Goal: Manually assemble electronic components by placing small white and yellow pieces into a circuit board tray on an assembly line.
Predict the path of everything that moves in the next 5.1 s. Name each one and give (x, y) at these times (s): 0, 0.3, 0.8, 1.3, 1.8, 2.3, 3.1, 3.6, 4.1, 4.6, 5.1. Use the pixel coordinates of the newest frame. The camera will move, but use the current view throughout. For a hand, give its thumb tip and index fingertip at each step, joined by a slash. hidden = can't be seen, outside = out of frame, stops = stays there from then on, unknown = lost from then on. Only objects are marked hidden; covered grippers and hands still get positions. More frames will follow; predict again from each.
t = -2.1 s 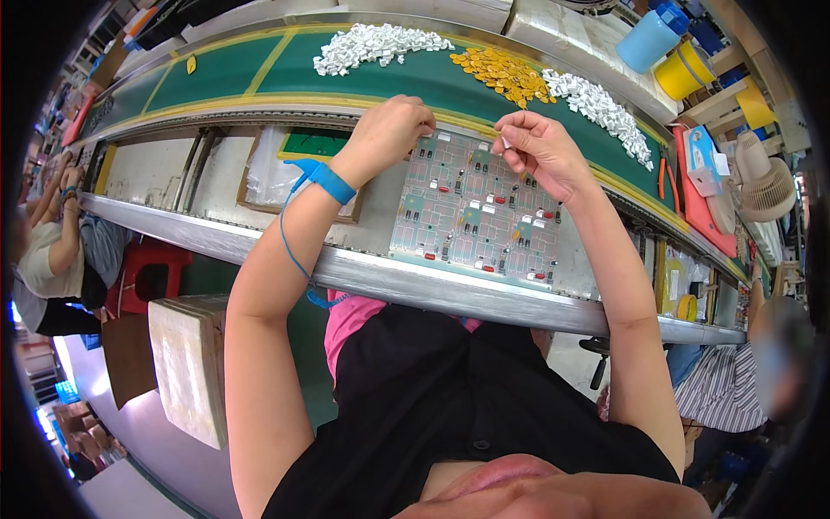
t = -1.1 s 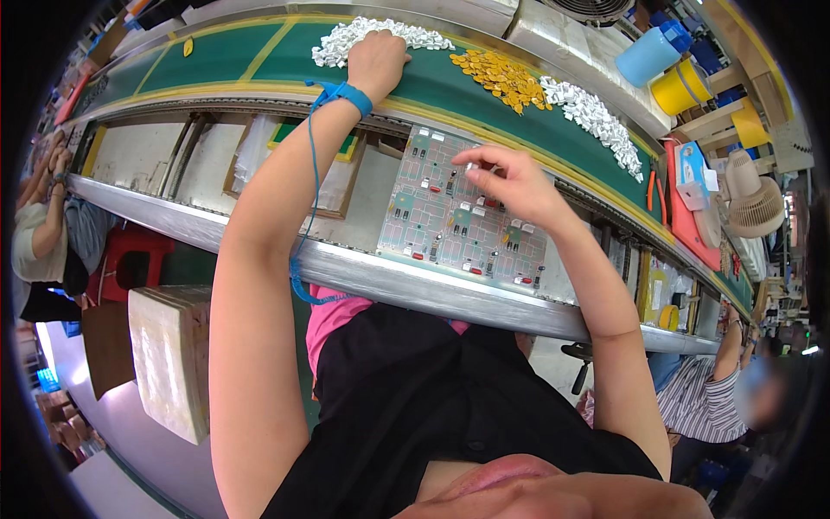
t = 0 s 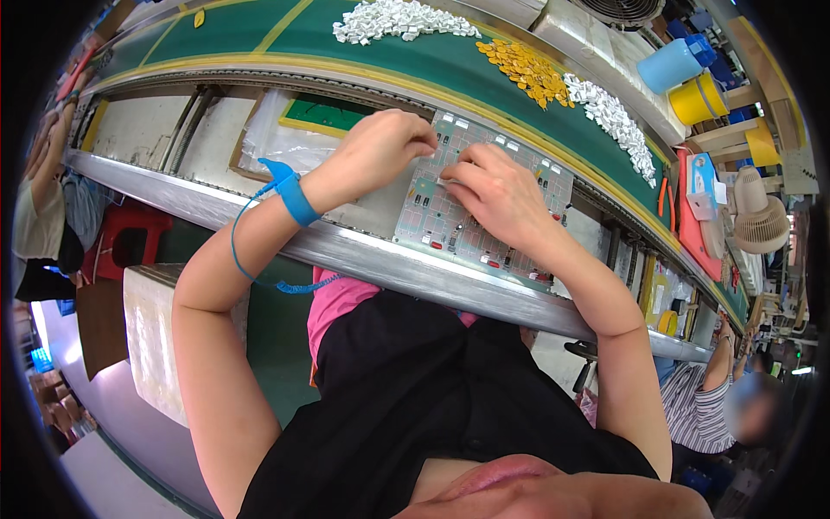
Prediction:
gray-green circuit board panel: (485, 199) (485, 199) (493, 192) (553, 221) (654, 283) (662, 289) stops
small white component: (432, 152) (427, 176) hidden hidden hidden hidden hidden hidden hidden hidden hidden
left hand: (428, 148)/(426, 143) (424, 172)/(425, 168) (414, 64)/(437, 37) (378, 54)/(397, 27) (385, 56)/(404, 32) (401, 77)/(427, 55) (439, 152)/(473, 144) (441, 151)/(480, 137) (483, 194)/(505, 175) (478, 204)/(493, 193) (475, 214)/(477, 202)
right hand: (456, 189)/(454, 178) (473, 181)/(472, 173) (400, 243)/(393, 231) (448, 252)/(454, 245) (603, 287)/(605, 281) (598, 300)/(603, 288) (603, 302)/(603, 292) (537, 213)/(531, 196) (492, 230)/(478, 201) (489, 235)/(477, 203) (483, 238)/(471, 209)

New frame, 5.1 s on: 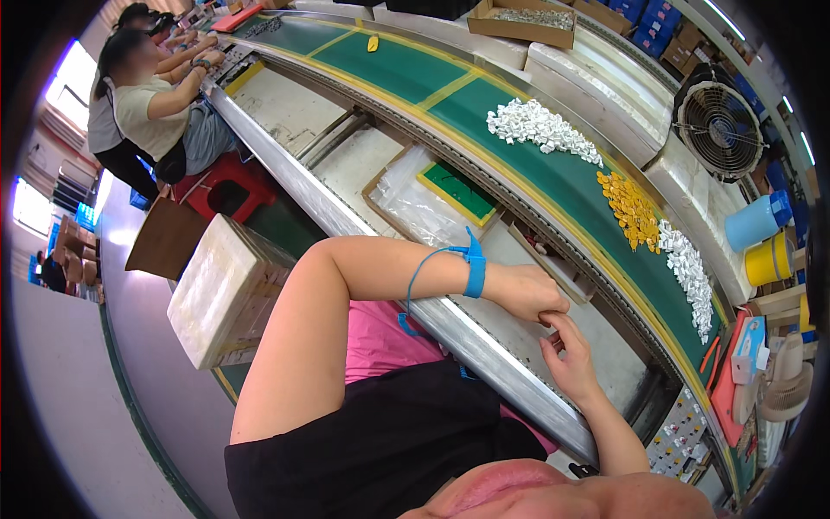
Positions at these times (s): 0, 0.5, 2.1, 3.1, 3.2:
left hand: (546, 322)/(552, 313) (541, 323)/(541, 311) (527, 318)/(539, 307) unknown
right hand: (544, 344)/(544, 317) (544, 345)/(543, 317) (528, 358)/(522, 336) (528, 358)/(521, 343) (528, 358)/(520, 343)

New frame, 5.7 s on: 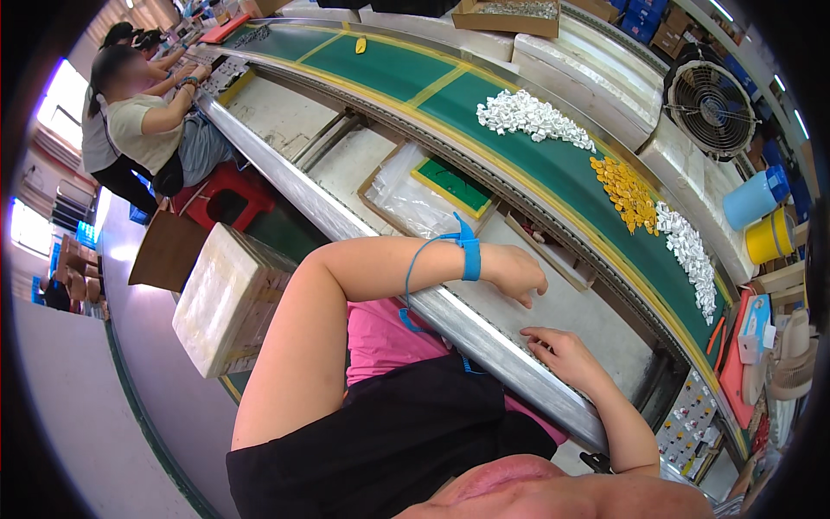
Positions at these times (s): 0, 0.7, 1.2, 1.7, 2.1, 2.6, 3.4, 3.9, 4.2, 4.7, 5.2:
gray-green circuit board panel: (226, 75) (226, 75) (226, 75) (226, 75) (226, 75) (259, 98) (282, 116) (433, 204) (530, 278) (540, 289) (540, 289)
right hand: (532, 347)/(525, 333) (533, 346)/(525, 334) (533, 346)/(525, 332) (534, 346)/(525, 332) (535, 346)/(528, 331) (536, 339)/(530, 327) (542, 333)/(533, 325) (554, 322)/(547, 311) (628, 268)/(626, 254) (623, 231)/(622, 212) (634, 220)/(631, 214)

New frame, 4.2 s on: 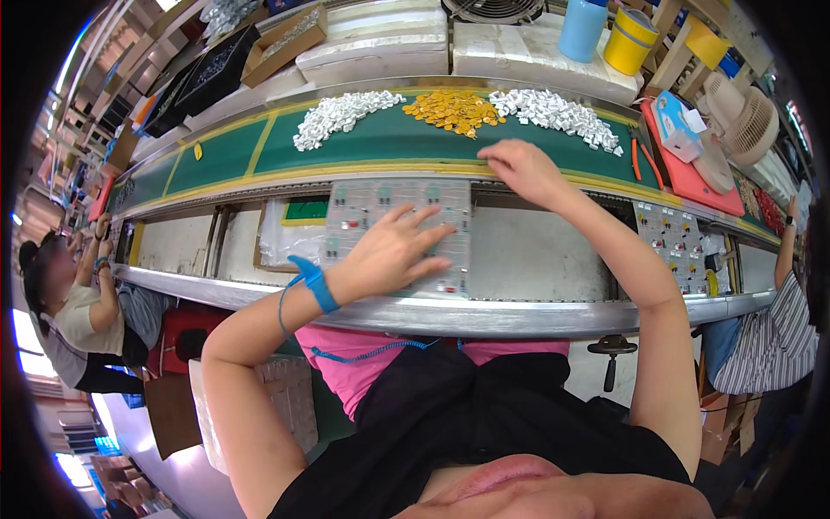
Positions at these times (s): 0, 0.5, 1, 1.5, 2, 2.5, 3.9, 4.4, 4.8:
gray-green circuit board panel: (397, 239) (430, 240) stops
small yellow disc components: hidden hidden (432, 117) (426, 113) (419, 121) (400, 170) (408, 179) stops
small yellow disc components: hidden hidden (467, 127) (484, 126) (469, 131) (464, 163) (458, 182) (453, 189) (453, 192)
left hand: (439, 258)/(442, 220) (431, 121)/(435, 103) (430, 118)/(431, 112) (414, 102)/(420, 105) (408, 110)/(415, 113) (399, 164)/(403, 165) (408, 191)/(408, 182) stops
right hand: (492, 166)/(482, 157) (472, 141)/(460, 127) (472, 126)/(467, 123) (485, 107)/(480, 110) (475, 119)/(469, 119) (464, 157)/(463, 160) (458, 176)/(458, 178) (460, 192)/(456, 189) (458, 195)/(455, 191)

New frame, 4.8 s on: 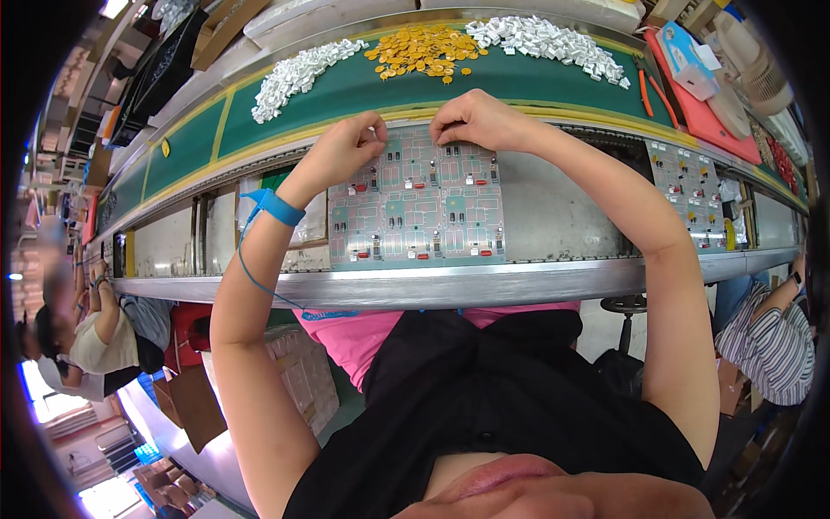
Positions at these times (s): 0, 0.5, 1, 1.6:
left hand: (379, 148)/(378, 140) (380, 149)/(379, 142) (380, 151)/(380, 143) (361, 148)/(362, 144)
right hand: (443, 142)/(439, 139) (450, 143)/(442, 143) (445, 150)/(440, 150) (428, 139)/(407, 140)

